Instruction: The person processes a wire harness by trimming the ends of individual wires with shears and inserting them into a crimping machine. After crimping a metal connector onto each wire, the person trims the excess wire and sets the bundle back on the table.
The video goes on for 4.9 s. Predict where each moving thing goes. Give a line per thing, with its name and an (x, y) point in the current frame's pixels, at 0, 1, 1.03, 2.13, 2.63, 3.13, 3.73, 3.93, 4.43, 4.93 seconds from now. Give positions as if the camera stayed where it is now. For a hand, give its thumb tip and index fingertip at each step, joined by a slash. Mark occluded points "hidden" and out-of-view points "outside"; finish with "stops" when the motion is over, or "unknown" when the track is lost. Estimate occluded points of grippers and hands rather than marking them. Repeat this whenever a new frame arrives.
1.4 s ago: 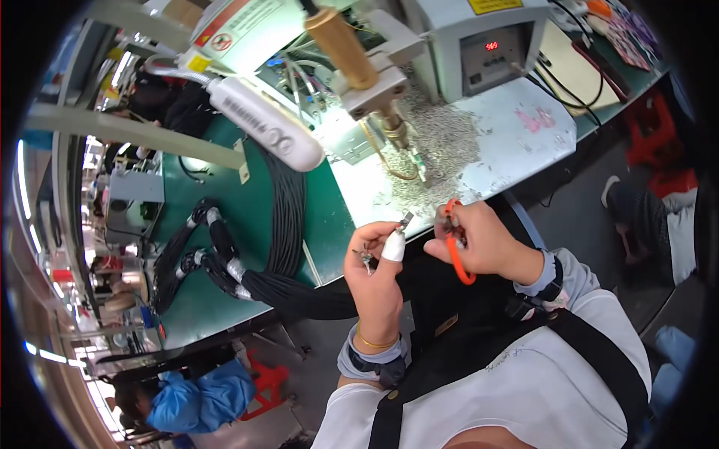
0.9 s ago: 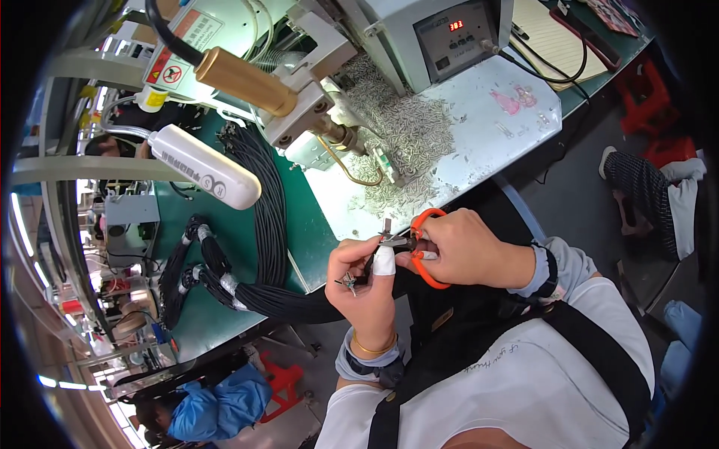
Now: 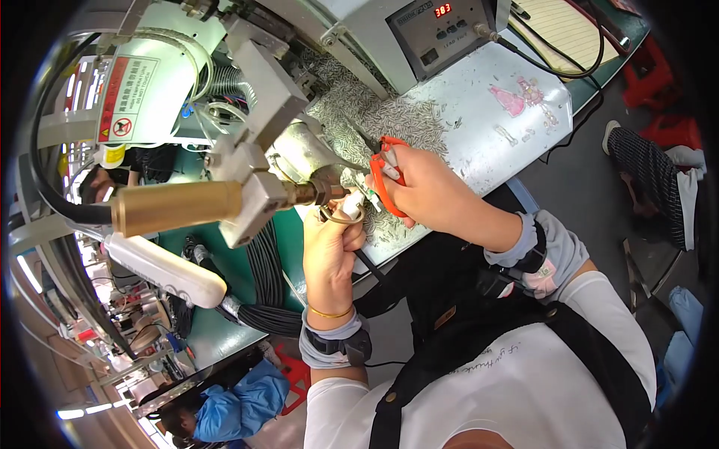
orange-handled shears: (380, 166) (407, 244) (401, 262) (431, 244) (414, 266) (433, 257) (410, 264) (417, 261) (381, 165) (378, 171)
black cables with metal connectors: (346, 222) (364, 263) (368, 270) (372, 280) (376, 281) (365, 283) (361, 284) (357, 266) (347, 224) (348, 232)
left hand: (350, 200)/(352, 193) (382, 245)/(378, 233) (393, 252)/(390, 240) (388, 268)/(372, 260) (389, 270)/(375, 267) (378, 267)/(366, 260) (372, 272)/(357, 267) (369, 249)/(363, 244) (348, 198)/(351, 192) (346, 202)/(353, 199)
right hand: (379, 184)/(384, 184) (401, 229)/(405, 219) (401, 235)/(403, 225) (405, 259)/(402, 247) (405, 259)/(401, 253) (398, 263)/(400, 256) (398, 283)/(427, 271) (403, 278)/(426, 276) (379, 180)/(387, 183) (380, 183)/(387, 183)

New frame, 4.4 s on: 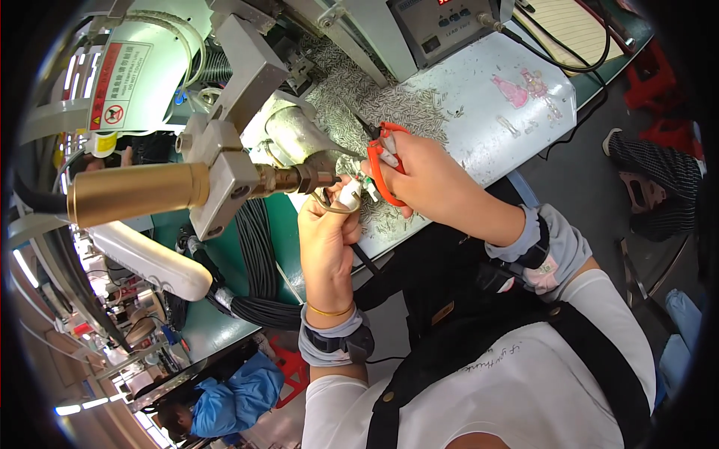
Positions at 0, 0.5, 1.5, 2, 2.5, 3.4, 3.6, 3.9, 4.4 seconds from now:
orange-handled shears: (379, 154) (375, 159) (438, 239) (442, 236) (434, 231) (424, 251) (424, 199) (379, 153) (377, 162)
black cables with metal connectors: (343, 213) (343, 222) (377, 260) (373, 266) (372, 261) (359, 246) (349, 213) (344, 209) (343, 218)
left hand: (343, 187)/(346, 181) (342, 190)/(349, 188) (384, 259)/(384, 241) (390, 262)/(381, 245) (387, 257)/(373, 240) (367, 235)/(364, 225) (352, 194)/(352, 185) (347, 189)/(350, 183) (347, 193)/(348, 190)
right hand: (376, 169)/(384, 172) (377, 172)/(384, 172) (407, 230)/(404, 210) (413, 246)/(402, 236) (404, 238)/(402, 230) (403, 266)/(421, 268) (398, 204)/(407, 217) (375, 170)/(383, 174) (379, 179)/(386, 178)

